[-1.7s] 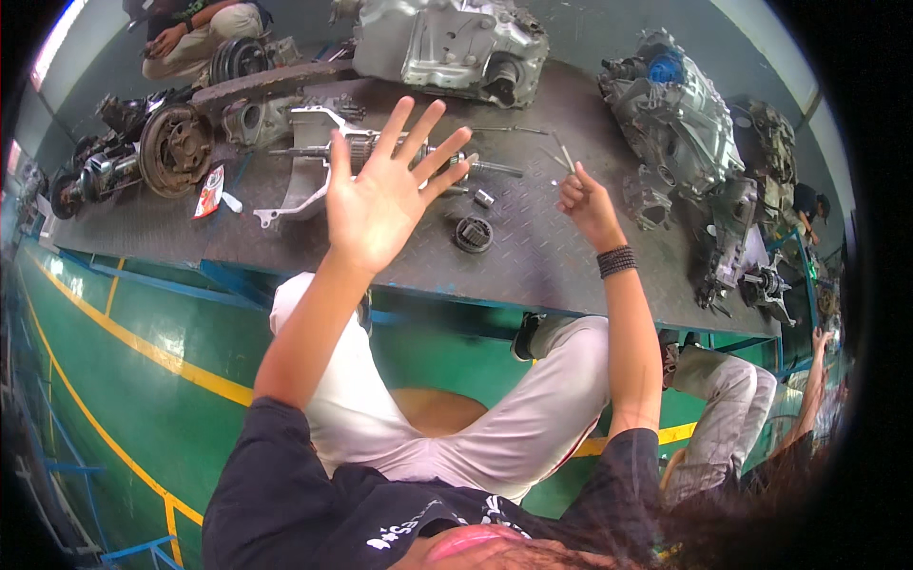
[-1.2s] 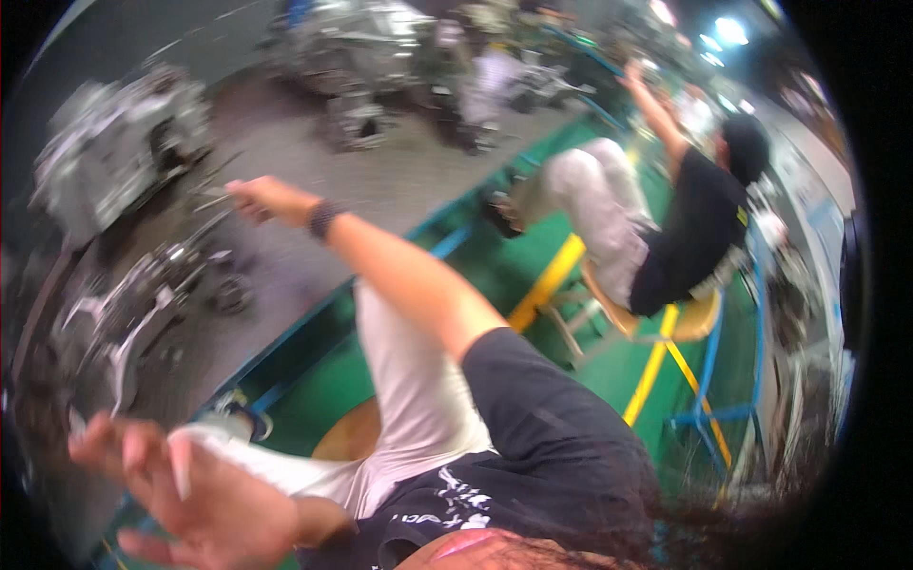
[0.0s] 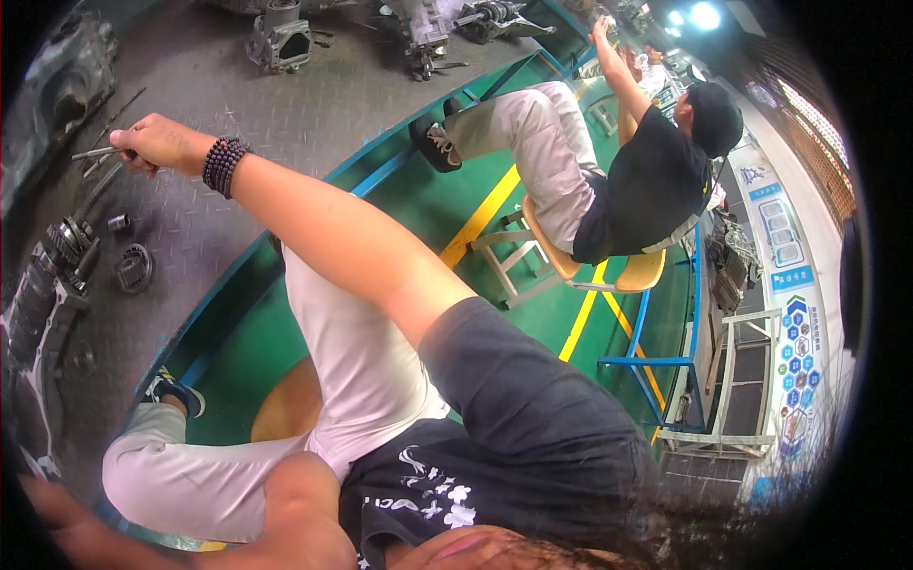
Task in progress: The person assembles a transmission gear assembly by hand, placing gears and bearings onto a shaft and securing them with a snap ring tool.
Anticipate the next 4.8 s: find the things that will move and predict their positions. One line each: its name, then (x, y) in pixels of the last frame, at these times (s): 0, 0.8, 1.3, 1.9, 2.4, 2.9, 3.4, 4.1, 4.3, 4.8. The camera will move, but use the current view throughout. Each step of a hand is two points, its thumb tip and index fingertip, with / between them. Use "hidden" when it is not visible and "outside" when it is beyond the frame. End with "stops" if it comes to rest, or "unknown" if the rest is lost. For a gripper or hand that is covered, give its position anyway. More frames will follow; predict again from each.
right hand: (113, 139)/(128, 162) (114, 142)/(133, 167) (115, 145)/(135, 168) (116, 145)/(135, 167) (116, 143)/(136, 167) (104, 126)/(125, 151) (114, 122)/(136, 145) (114, 128)/(136, 147) (120, 118)/(141, 137) (126, 128)/(150, 151)

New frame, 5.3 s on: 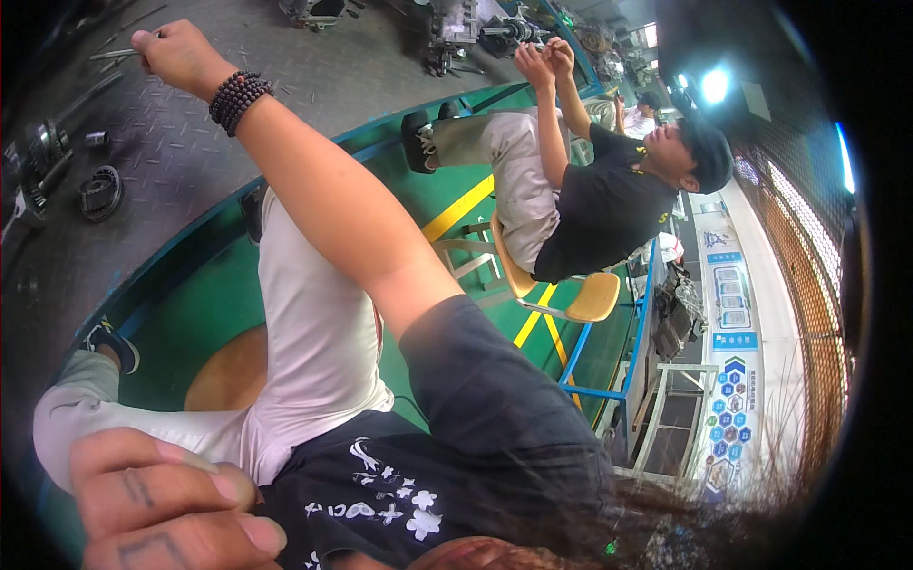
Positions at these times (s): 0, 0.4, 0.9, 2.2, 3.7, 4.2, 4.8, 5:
slim metal hand tools: (118, 57) (115, 55) (114, 57) hidden hidden hidden hidden (146, 36)
left hand: (262, 518)/(183, 427) (296, 521)/(285, 451) (291, 530)/(302, 484) (232, 501)/(213, 479) outside outside/(297, 565) (364, 478)/(373, 439) (513, 456)/(493, 409)
right hand: (137, 41)/(145, 70) (135, 41)/(142, 69) (136, 42)/(143, 67) (133, 29)/(144, 53) (141, 20)/(150, 51) (151, 20)/(160, 51) (160, 18)/(177, 44) (162, 20)/(183, 45)

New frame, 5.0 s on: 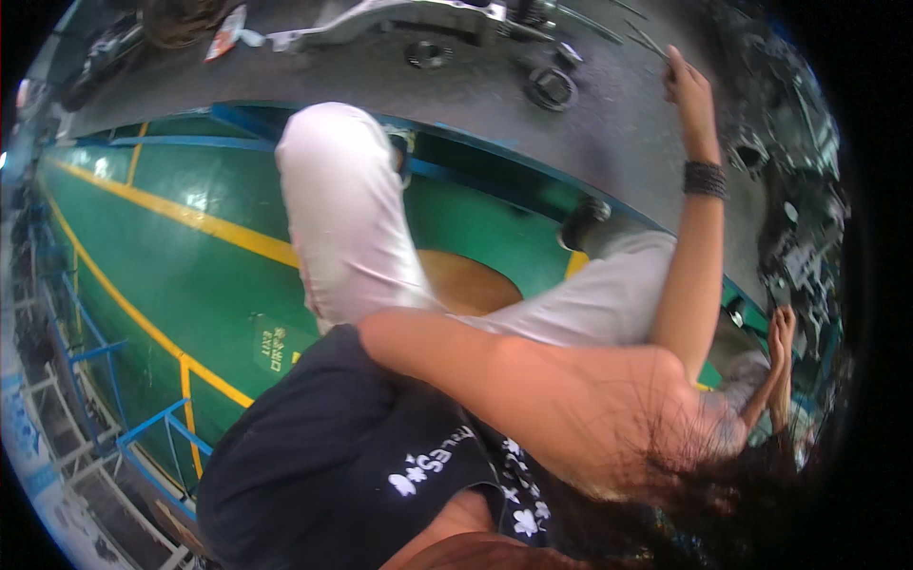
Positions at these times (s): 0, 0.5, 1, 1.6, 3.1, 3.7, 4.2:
slim metal hand tools: (649, 40) (649, 42) (649, 42) (641, 45) (574, 54) (587, 65) (582, 64)
left hand: (679, 503)/(696, 470) (682, 448)/(650, 450) (633, 493)/(635, 486) (568, 373)/(576, 388) (555, 71)/(544, 60) (557, 104)/(560, 66) (552, 104)/(566, 63)
right hand: (668, 45)/(665, 76) (669, 49)/(667, 74) (665, 47)/(664, 73) (660, 48)/(660, 81) (586, 49)/(590, 49) (589, 58)/(601, 58) (582, 61)/(592, 49)

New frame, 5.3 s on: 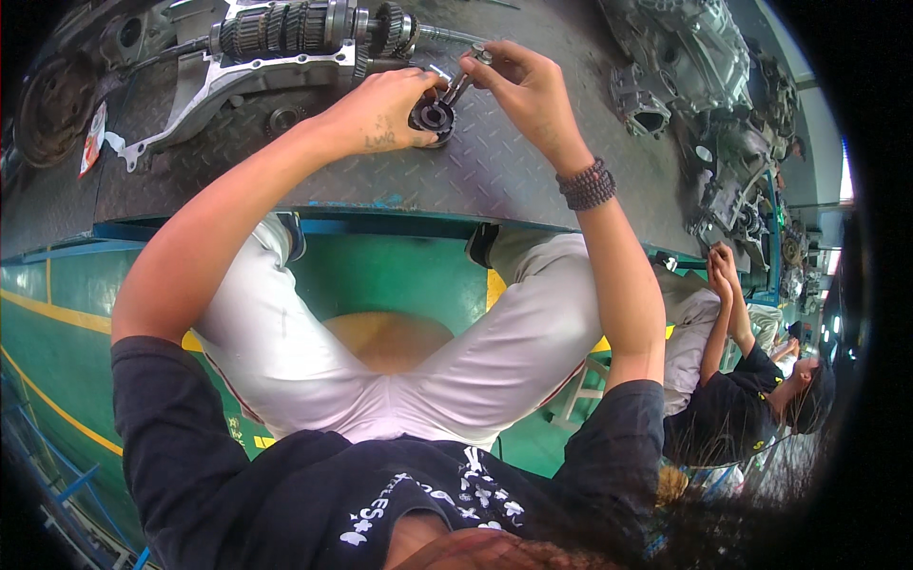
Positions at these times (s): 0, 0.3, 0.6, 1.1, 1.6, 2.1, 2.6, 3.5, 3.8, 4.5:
left hand: (432, 135)/(441, 83) (433, 134)/(442, 81) (431, 133)/(443, 81) (429, 131)/(444, 80) (430, 131)/(443, 81) (430, 132)/(443, 80) (429, 131)/(445, 82) (431, 130)/(445, 80) (426, 134)/(442, 81) (430, 85)/(434, 52)
right hand: (466, 64)/(476, 55) (466, 65)/(475, 56) (467, 64)/(476, 56) (465, 67)/(477, 55) (464, 70)/(474, 57) (465, 69)/(476, 58) (462, 68)/(471, 56) (462, 68)/(470, 57) (458, 70)/(469, 59) (440, 70)/(446, 58)

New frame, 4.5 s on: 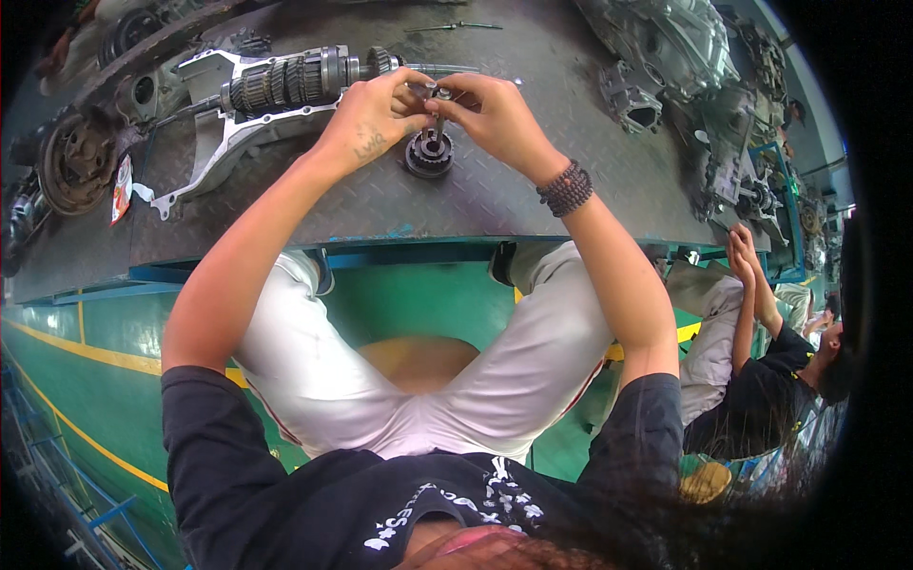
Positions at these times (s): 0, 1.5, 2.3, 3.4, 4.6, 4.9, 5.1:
slim metal hand tools: (439, 105) (435, 101) (461, 99) hidden (458, 358) stops
left hand: (425, 120)/(424, 87) (432, 125)/(429, 93) (467, 116)/(461, 116) (512, 159)/(451, 194) (481, 353)/(467, 385) stops
right hand: (430, 105)/(435, 92) (434, 111)/(436, 93) (450, 85)/(449, 72) (502, 154)/(429, 153) (531, 443)/(532, 431) (528, 436)/(535, 421) (523, 425)/(527, 410)

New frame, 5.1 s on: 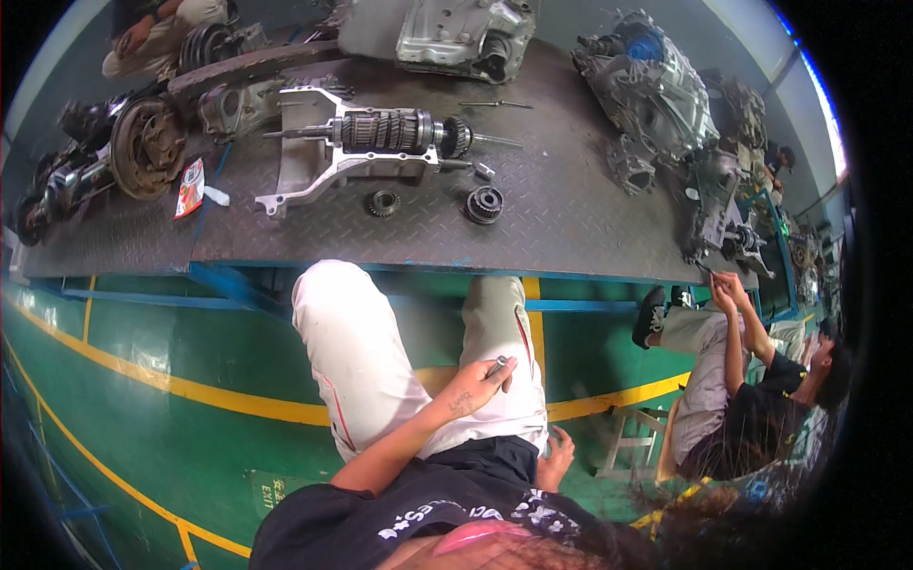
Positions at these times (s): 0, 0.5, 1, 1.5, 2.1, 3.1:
slim metal hand tools: (495, 368) (474, 365) (474, 368) (476, 370) (472, 376) (488, 344)
black smartphone: hidden hidden hidden (536, 475) (591, 470) (563, 308)
left hand: (515, 362)/(501, 392) (495, 357)/(485, 387) (493, 359)/(483, 390) (496, 361)/(484, 392) (492, 364)/(481, 395) (523, 354)/(506, 334)
right hand: (539, 452)/(544, 438) (535, 440)/(537, 433) (548, 476)/(553, 471) (528, 478)/(530, 468) (577, 475)/(574, 491) (582, 295)/(541, 272)

